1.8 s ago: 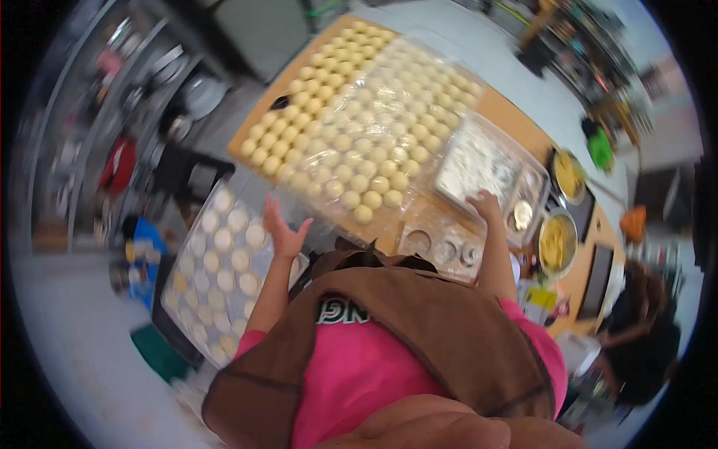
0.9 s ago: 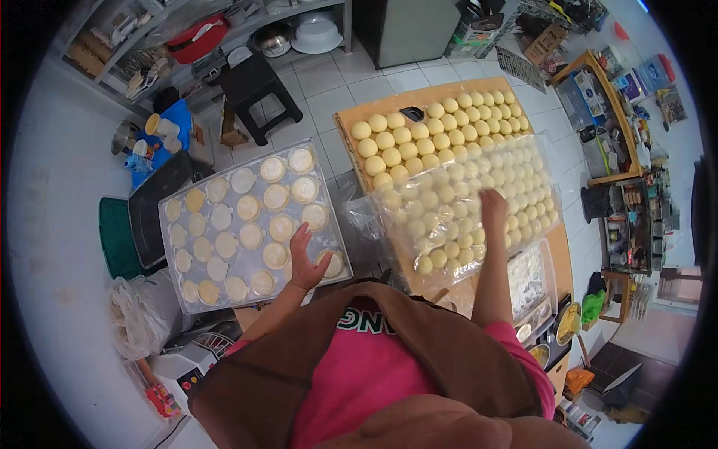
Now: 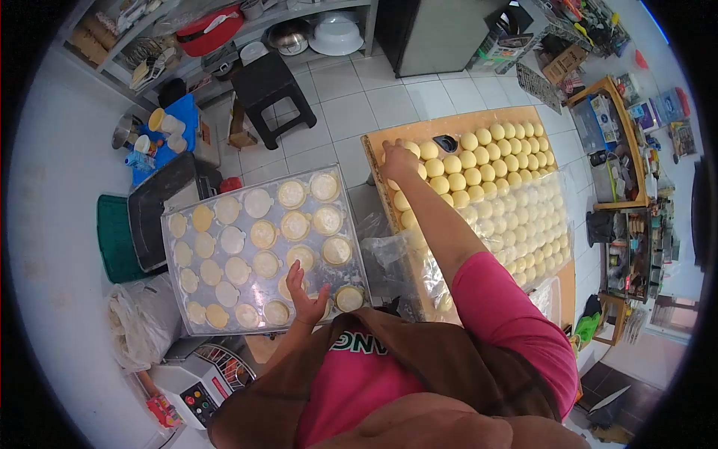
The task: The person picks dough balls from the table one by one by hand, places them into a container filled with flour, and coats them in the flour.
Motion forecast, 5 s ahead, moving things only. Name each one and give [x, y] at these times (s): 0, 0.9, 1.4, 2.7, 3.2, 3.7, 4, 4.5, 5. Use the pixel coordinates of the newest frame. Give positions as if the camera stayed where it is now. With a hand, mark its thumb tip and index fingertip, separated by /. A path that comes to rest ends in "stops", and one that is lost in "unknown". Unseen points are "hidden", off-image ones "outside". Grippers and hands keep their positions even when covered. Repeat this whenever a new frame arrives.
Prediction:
yellow dough ball: [388, 157] [513, 214] [519, 314] [519, 322] [518, 316] [535, 323] [547, 320] stops
left hand: [326, 282]/[302, 266] [346, 283]/[327, 263] [419, 322]/[421, 305] [446, 345]/[455, 331] unknown
right hand: [385, 165]/[388, 146] [509, 217]/[520, 205] [514, 323]/[533, 316] [508, 334]/[520, 329] [519, 316]/[527, 307] [533, 326]/[541, 319] [551, 322]/[555, 319] [523, 323]/[535, 315] [542, 305]/[539, 309]

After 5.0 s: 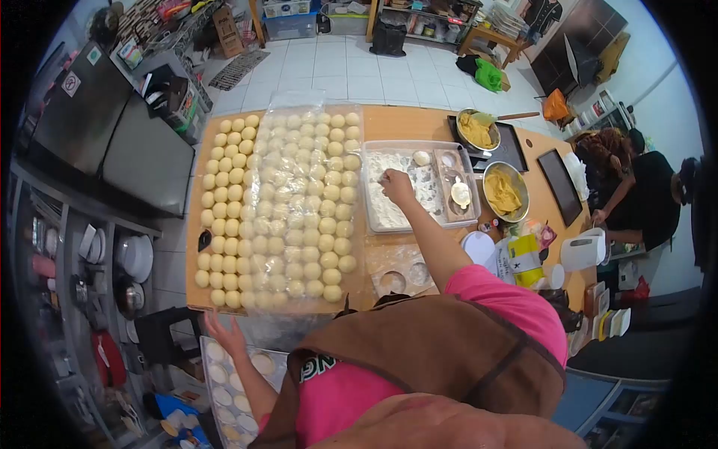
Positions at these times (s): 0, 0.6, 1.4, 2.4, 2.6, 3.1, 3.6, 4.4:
yellow dough ball: [202, 278] [202, 278] [195, 281] [394, 194] [389, 197] [388, 195] [389, 211] [416, 164]
left hand: [231, 316]/[214, 307] [232, 374]/[216, 375] [243, 380]/[228, 381] [253, 337]/[235, 334] [270, 331]/[251, 327] [299, 345]/[281, 343] unknown
right hand: [378, 178]/[383, 181] [208, 276]/[194, 273] [196, 287]/[188, 283] [390, 196]/[387, 184] [394, 218]/[407, 196] [394, 188]/[397, 185] [399, 218]/[394, 202] [407, 164]/[406, 150]

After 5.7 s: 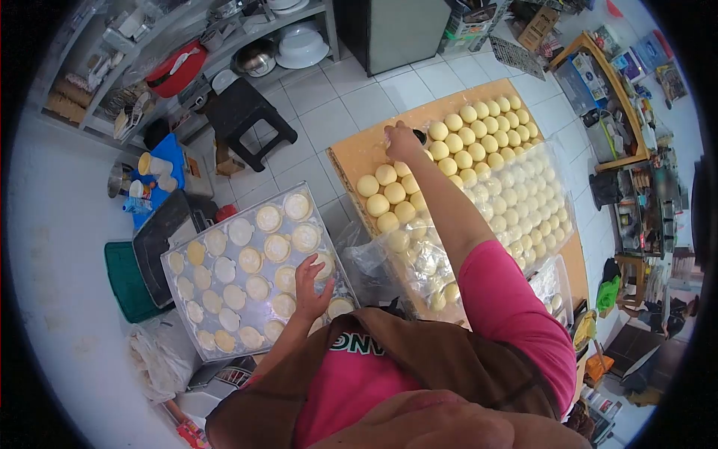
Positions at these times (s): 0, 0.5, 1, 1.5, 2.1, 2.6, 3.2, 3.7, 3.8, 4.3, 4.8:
yellow dough ball: [394, 141] [393, 132] [499, 195] [525, 309] [525, 315] [529, 320] [538, 321] stops
left hand: [333, 278]/[321, 261] [333, 288]/[322, 271] [348, 288]/[340, 271] [413, 316]/[420, 302] [418, 340]/[423, 327] [435, 337]/[443, 324] [437, 332]/[446, 318] [384, 296]/[382, 277] [365, 289]/[359, 270] [339, 275]/[330, 257] [343, 274]/[333, 255]
right hand: [393, 145]/[388, 132] [394, 132]/[387, 121] [497, 198]/[505, 185] [519, 312]/[532, 304] [531, 311]/[532, 306] [526, 322]/[534, 315] [537, 319]/[540, 317] [478, 198]/[482, 182] [460, 170]/[462, 152] [440, 135]/[432, 120] [439, 123]/[436, 112]

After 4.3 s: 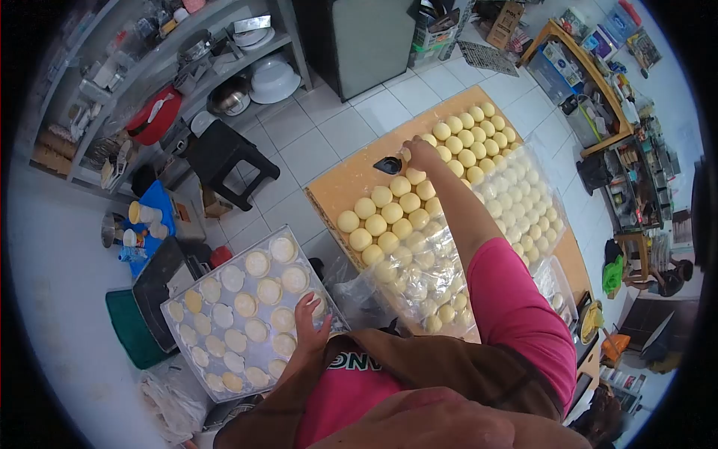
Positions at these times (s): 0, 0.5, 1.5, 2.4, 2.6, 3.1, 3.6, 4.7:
yellow dough ball: [408, 154] [410, 143] [548, 304] [518, 316] [518, 326] [528, 335] hidden hidden
left hand: [330, 314]/[318, 298] [333, 312]/[321, 296] [368, 324]/[363, 306] [419, 368]/[424, 358] unknown
right hand: [414, 159]/[405, 144] [412, 147]/[407, 136] [548, 303]/[556, 296] [517, 318]/[520, 313] [518, 326]/[525, 319] [523, 337]/[531, 329] [520, 275]/[527, 263] [416, 153]/[409, 144]

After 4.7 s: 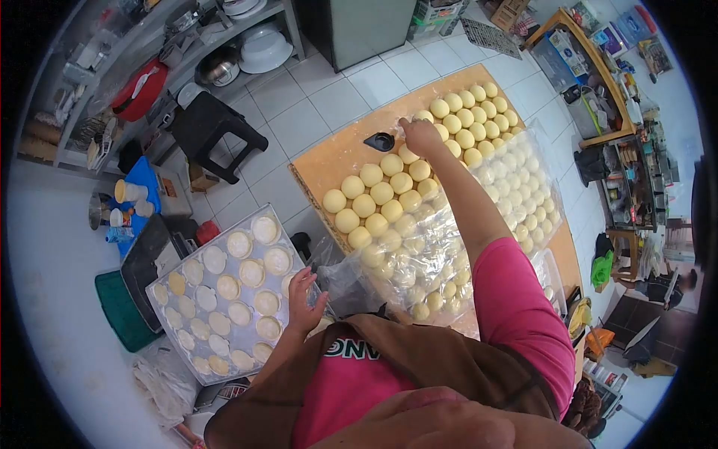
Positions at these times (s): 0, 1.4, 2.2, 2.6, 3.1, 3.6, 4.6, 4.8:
yellow dough ball: [422, 119] [423, 116] [470, 132] [536, 304] [509, 294] [506, 296] [545, 288] [544, 283]
left hand: [325, 291]/[314, 273] [321, 291]/[309, 272] [323, 295]/[313, 277] [354, 307]/[352, 287] [410, 346]/[419, 333] [406, 360]/[414, 351] [421, 349]/[424, 334] [414, 342]/[417, 326]
right hand: [411, 130]/[403, 120] [422, 122]/[415, 108] [468, 136]/[473, 119] [537, 305]/[545, 300] [504, 313]/[509, 309] [509, 300]/[512, 293] [544, 291]/[556, 284] [539, 287]/[552, 275]

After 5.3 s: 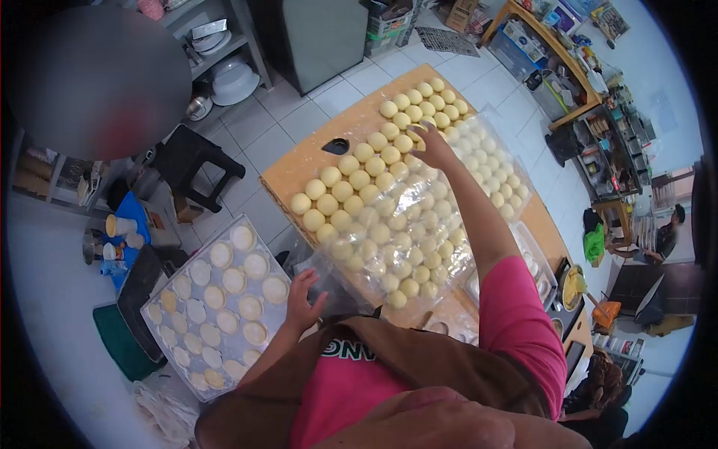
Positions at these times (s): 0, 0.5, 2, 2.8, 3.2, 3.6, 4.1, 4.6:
yellow dough ball: [388, 109] [386, 107] [387, 101] [484, 181] [500, 281] [495, 282] stops
left hand: [326, 293]/[319, 274] [299, 282]/[288, 267] [298, 284]/[285, 268] [309, 286]/[299, 267] [352, 306]/[349, 288] [383, 341]/[386, 327] unknown
right hand: [413, 149]/[413, 122] [387, 113]/[378, 95] [387, 107]/[383, 93] [480, 185]/[489, 168] [501, 284]/[506, 274] [490, 292]/[499, 276] [481, 295]/[492, 290] [495, 273]/[502, 268]

